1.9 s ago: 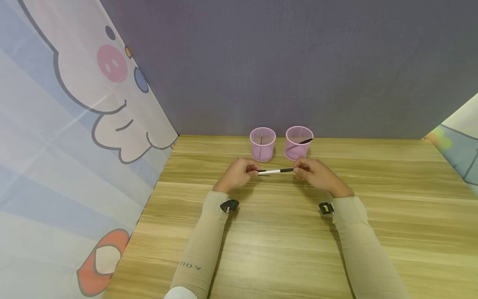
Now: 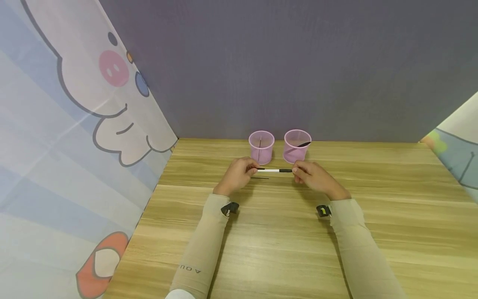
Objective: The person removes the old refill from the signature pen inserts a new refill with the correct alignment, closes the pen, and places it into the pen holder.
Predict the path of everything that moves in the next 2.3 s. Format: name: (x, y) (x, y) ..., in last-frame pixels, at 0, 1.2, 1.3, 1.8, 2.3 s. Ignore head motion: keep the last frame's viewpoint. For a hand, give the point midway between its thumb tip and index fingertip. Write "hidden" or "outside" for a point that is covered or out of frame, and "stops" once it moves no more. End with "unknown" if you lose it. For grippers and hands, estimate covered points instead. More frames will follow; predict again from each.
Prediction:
black and white pen: (275, 170) (279, 166) (281, 165) (285, 164) (297, 148)
right hand: (296, 175) (299, 165) (302, 163) (306, 160) (320, 144)

